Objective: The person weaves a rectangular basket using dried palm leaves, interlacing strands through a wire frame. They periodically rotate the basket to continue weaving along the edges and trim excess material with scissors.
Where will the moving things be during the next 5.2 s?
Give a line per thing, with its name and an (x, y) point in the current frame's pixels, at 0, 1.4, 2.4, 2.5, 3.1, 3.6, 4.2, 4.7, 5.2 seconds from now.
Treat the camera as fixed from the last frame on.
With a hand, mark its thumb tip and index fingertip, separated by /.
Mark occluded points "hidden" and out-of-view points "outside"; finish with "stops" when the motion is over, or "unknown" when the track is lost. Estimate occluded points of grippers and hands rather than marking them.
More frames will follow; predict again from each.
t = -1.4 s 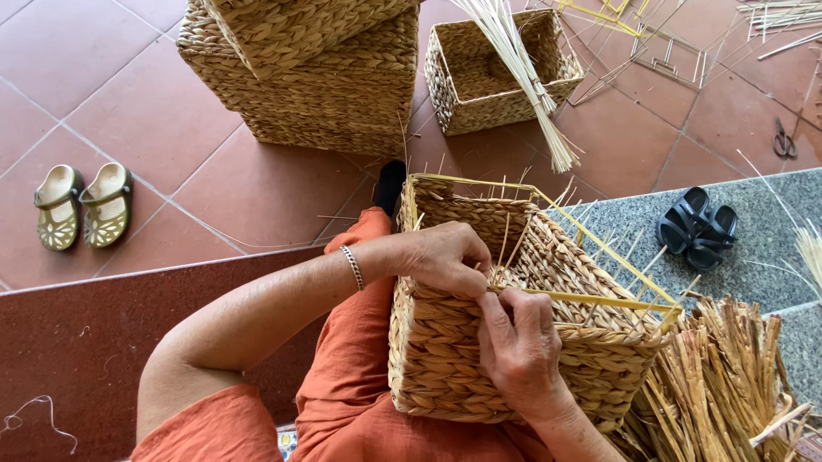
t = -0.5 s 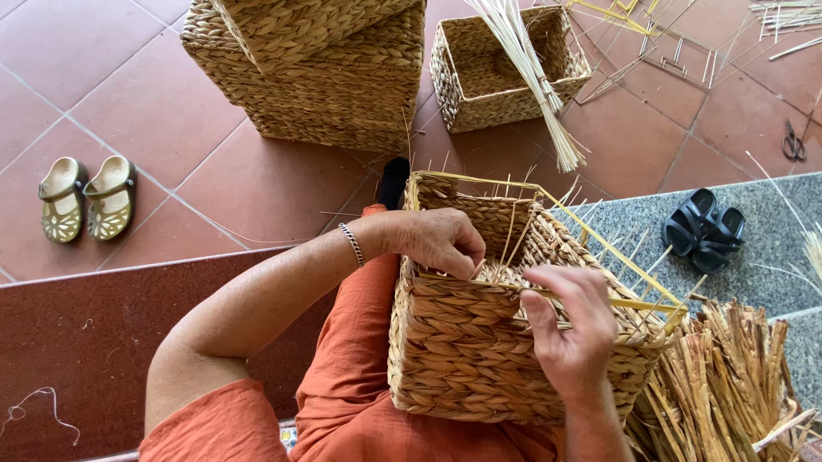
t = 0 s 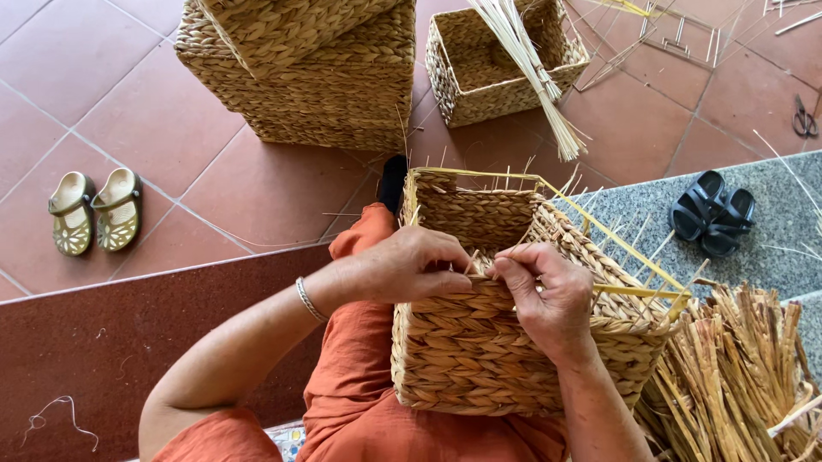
unfinished woven basket with yellow wire frame: (529, 302) (484, 294) (509, 283) (532, 282) (520, 270) (522, 274) (529, 275) (530, 277) (524, 291)
left hand: (465, 288)/(472, 275) (400, 215)/(401, 213) (453, 288)/(461, 292) (484, 299)/(505, 290) (519, 313)/(548, 276) (506, 329)/(530, 307) (481, 318)/(508, 281) (470, 319)/(492, 297) (423, 272)/(444, 251)
right hand: (504, 260)/(506, 262) (606, 431)/(602, 429) (586, 345)/(600, 337) (579, 327)/(592, 317) (555, 315)/(556, 292) (546, 318)/(547, 295) (514, 319)/(515, 293) (510, 324)/(504, 296) (518, 324)/(509, 296)

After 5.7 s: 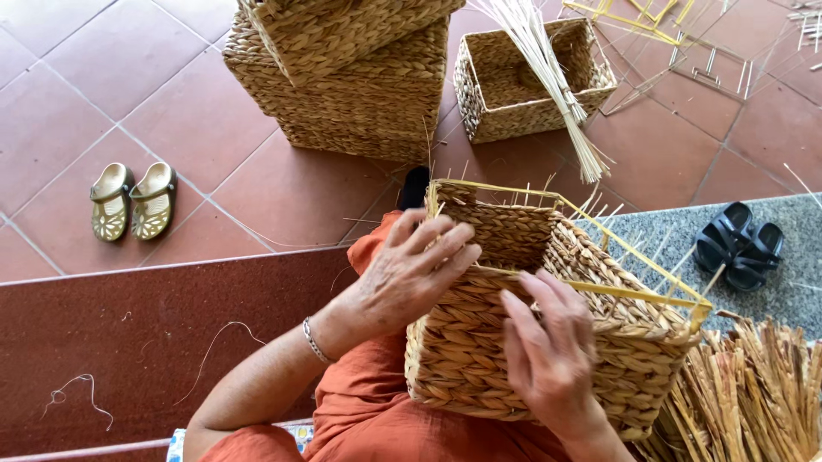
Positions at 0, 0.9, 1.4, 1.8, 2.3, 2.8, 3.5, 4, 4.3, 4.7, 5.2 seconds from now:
unfinished woven basket with yellow wire frame: (539, 305) (503, 274) (547, 250) (502, 245) hidden hidden (578, 315) (544, 306) (527, 304) (540, 302) (539, 301)
large black scissors: hidden outside outside outside outside outside outside outside (647, 396) (633, 385) (612, 365)
left hand: (453, 276)/(477, 246) (425, 300)/(401, 237) (490, 217)/(502, 174) (426, 227)/(435, 198) unknown
right hand: (503, 315)/(507, 291) (581, 376)/(632, 341) (505, 440)/(509, 406) outside outside outside outside outside/(686, 430) (630, 442)/(657, 368) (619, 416)/(636, 344) (599, 389)/(620, 336)

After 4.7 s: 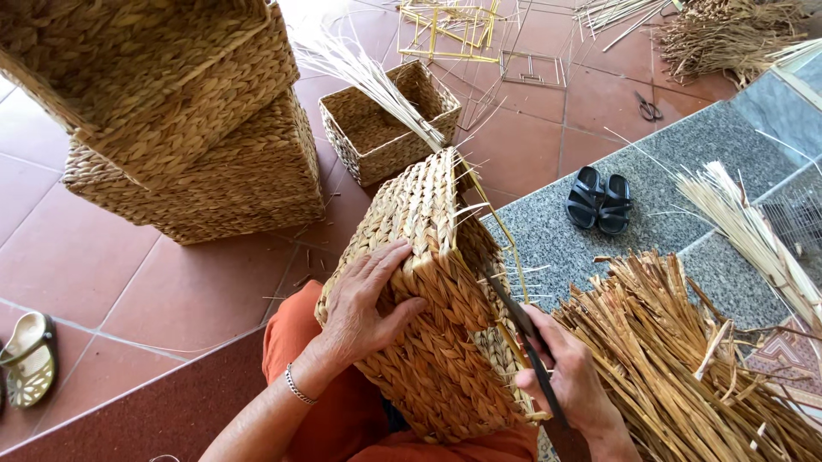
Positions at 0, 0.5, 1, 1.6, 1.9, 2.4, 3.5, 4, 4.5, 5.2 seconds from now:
unfinished woven basket with yellow wire frame: (430, 298) (429, 297) (420, 308) (431, 304) (435, 293) (425, 200) (432, 205) (431, 209) (429, 206) (432, 214)
large black scissors: (527, 340) (512, 331) (530, 321) (546, 306) (541, 304) (506, 284) (512, 356) (509, 328) (510, 329) (495, 251)
left hand: (420, 304)/(406, 245) (423, 306)/(407, 245) (432, 312)/(418, 249) (338, 288)/(344, 277) (342, 286)/(369, 280) (366, 233)/(370, 206) (399, 300)/(378, 259) (399, 304)/(377, 262) stops
right hand: (519, 370)/(524, 306) (507, 354)/(514, 304) (516, 350)/(536, 318) (527, 339)/(536, 308) (519, 332)/(543, 302) (488, 292)/(498, 282) (521, 376)/(497, 363) (516, 341)/(492, 336) (504, 338)/(493, 339) (498, 255)/(488, 274)

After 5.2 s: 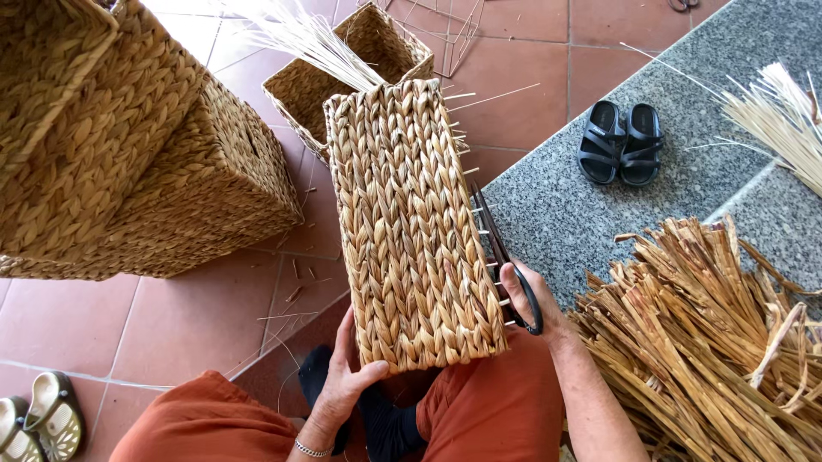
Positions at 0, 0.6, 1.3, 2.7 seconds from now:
large black scissors: (502, 259) (502, 255) (502, 245) (494, 207)
right hand: (506, 267)/(500, 279) (508, 265)/(497, 269) (511, 253)/(506, 273) (497, 208)/(486, 226)

